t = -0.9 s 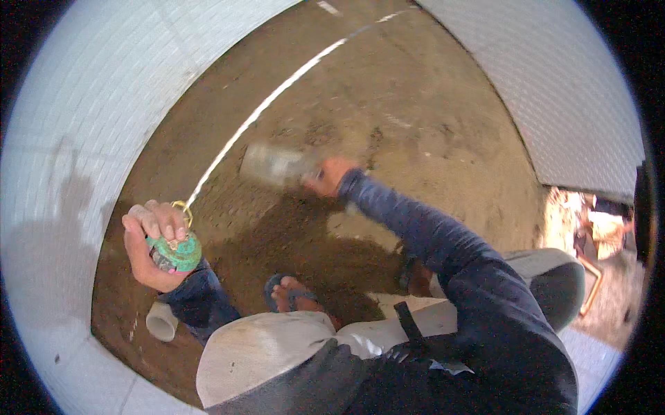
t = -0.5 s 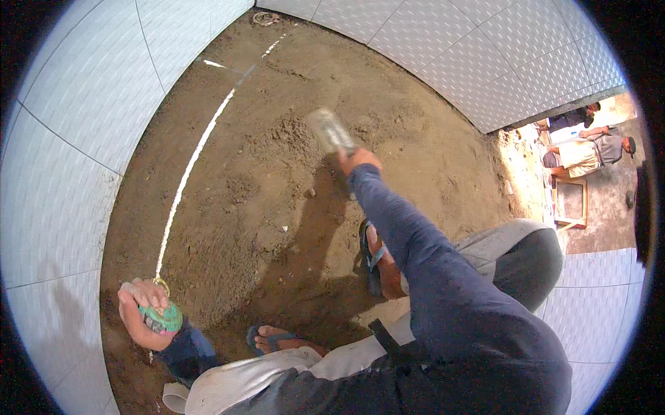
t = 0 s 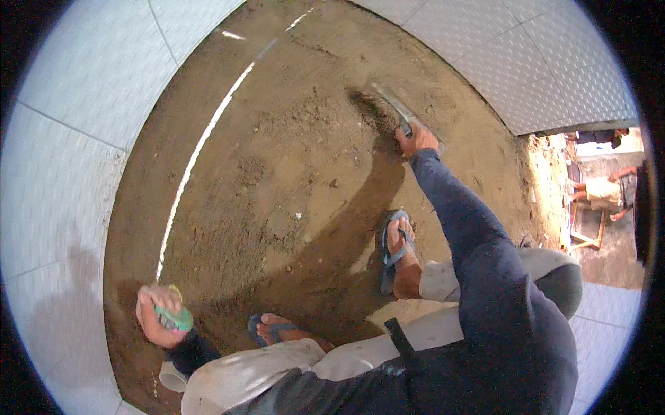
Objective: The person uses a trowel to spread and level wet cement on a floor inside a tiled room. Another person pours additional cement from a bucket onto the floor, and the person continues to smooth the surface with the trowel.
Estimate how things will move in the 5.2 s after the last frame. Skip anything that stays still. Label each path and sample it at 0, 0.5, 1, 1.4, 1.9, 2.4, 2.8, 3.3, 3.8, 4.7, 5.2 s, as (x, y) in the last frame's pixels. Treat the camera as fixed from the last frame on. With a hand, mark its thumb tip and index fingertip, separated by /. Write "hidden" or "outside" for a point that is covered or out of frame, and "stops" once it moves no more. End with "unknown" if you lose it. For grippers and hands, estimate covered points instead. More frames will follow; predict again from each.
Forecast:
rectangular trowel: (405, 116) (294, 175) (385, 93) (388, 106) (390, 89) (372, 74) (412, 116) (471, 173) (387, 103) (378, 89) (264, 170)
green tape measure: (173, 316) (170, 288) (142, 306) (261, 254) (206, 174) (153, 182) (159, 157) (172, 154) (295, 130) hidden hidden
left hand: (142, 294)/(156, 304) (135, 262)/(154, 275) (96, 265)/(122, 282) (234, 144)/(231, 216) (207, 120)/(200, 154) (156, 128)/(154, 160) (166, 106)/(163, 135) (180, 109)/(174, 132) (289, 65)/(269, 102) (175, 305)/(177, 330) (344, 410)/outside
right hand: (402, 134)/(416, 129) (306, 199)/(318, 180) (393, 124)/(393, 113) (378, 114)/(385, 117) (373, 86)/(379, 92) (361, 69)/(368, 76) (402, 114)/(406, 121) (468, 165)/(465, 170) (392, 130)/(392, 128) (378, 95)/(376, 97) (279, 184)/(278, 174)

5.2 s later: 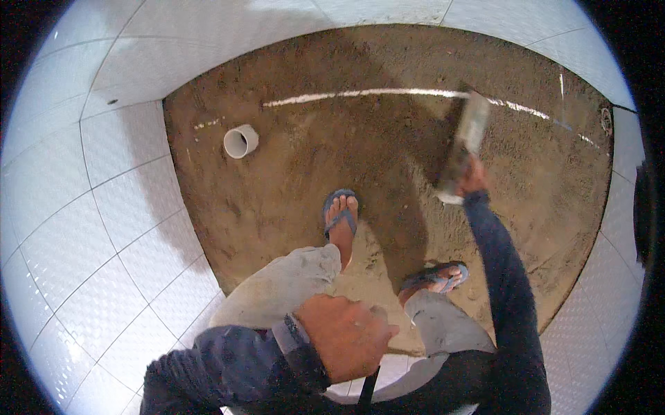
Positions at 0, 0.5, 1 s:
rectangular trowel: (464, 145) (373, 202) (525, 403)
left hand: (382, 337)/(362, 333) (332, 315)/(321, 315) (99, 272)/(102, 250)
right hand: (460, 164)/(464, 157) (362, 222)/(383, 222) (517, 410)/(508, 409)

